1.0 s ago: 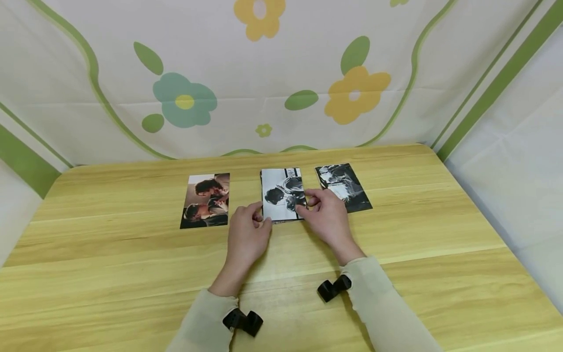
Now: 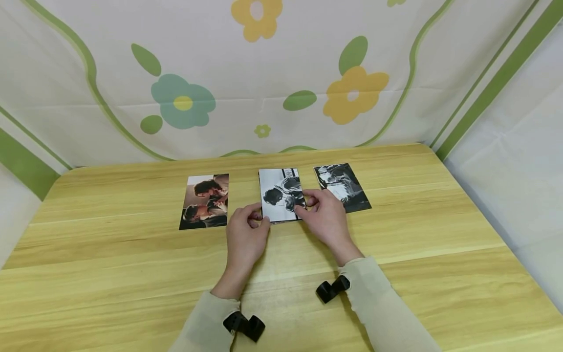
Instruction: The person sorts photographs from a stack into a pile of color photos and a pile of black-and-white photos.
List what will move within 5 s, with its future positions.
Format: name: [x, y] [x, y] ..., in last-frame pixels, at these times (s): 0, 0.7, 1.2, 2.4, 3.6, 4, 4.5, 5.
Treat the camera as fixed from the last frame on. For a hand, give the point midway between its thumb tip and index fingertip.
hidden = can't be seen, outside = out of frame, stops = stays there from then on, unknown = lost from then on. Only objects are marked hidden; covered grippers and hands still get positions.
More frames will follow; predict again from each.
black-and-white photo with light background: [281, 195] [281, 195] [281, 195] [279, 190] [304, 181] [341, 178] [345, 184] [342, 187]
left hand: [263, 213] [264, 213] [264, 213] [261, 209] [287, 199] [328, 194] [337, 201] [334, 203]
right hand: [298, 201] [298, 200] [296, 200] [297, 194] [324, 180] [363, 177] [370, 183] [366, 185]

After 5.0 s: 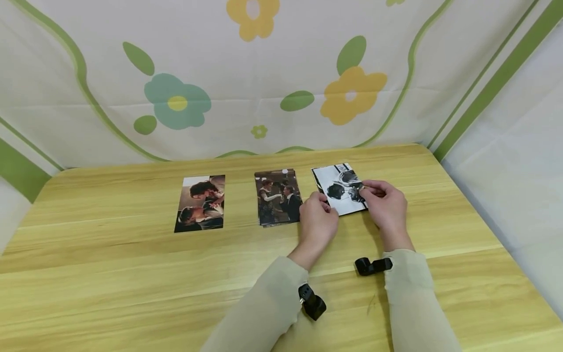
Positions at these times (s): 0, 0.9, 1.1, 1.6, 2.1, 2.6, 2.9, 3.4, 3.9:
left hand: [332, 205] [336, 212] [337, 212] [308, 206] [245, 200] [243, 210] [254, 216] [256, 218] [259, 215]
right hand: [364, 187] [361, 189] [361, 184] [337, 175] [306, 186] [300, 191] [298, 198] [297, 202] [296, 203]

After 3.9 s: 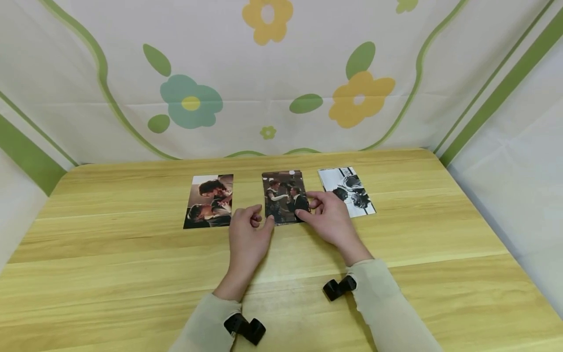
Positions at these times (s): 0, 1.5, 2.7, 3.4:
brown-toned color photo of two people: [286, 197] [284, 196] [283, 183] [255, 185]
left hand: [266, 214] [268, 215] [260, 203] [229, 204]
right hand: [302, 203] [300, 204] [299, 191] [273, 199]

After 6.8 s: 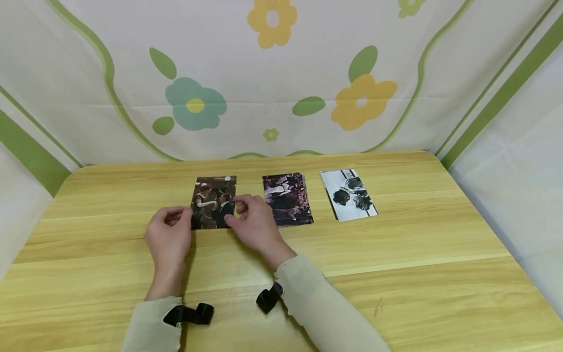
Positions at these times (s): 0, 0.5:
left hand: [186, 209] [221, 202]
right hand: [228, 209] [269, 193]

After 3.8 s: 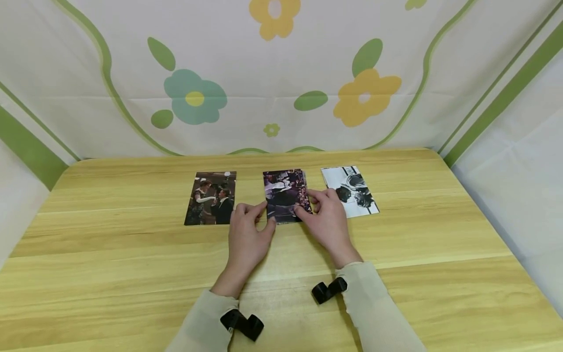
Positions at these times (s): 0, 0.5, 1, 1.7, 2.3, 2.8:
purple-toned color photo: [287, 196] [287, 195] [286, 194] [285, 193] [282, 190] [277, 183]
left hand: [269, 213] [269, 211] [268, 211] [266, 210] [263, 207] [253, 198]
right hand: [301, 199] [301, 200] [301, 199] [299, 199] [297, 196] [293, 189]

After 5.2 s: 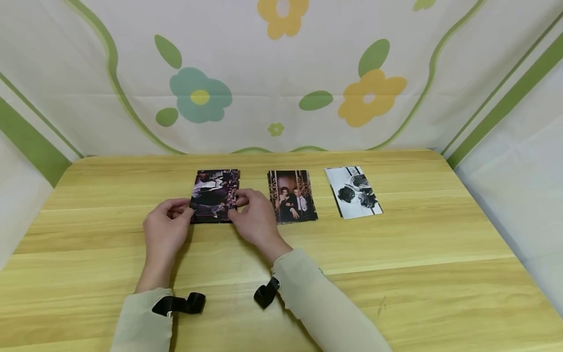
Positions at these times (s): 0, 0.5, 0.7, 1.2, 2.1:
left hand: [187, 206] [187, 206] [188, 206] [186, 207] [217, 198]
right hand: [231, 202] [231, 203] [230, 204] [229, 206] [261, 189]

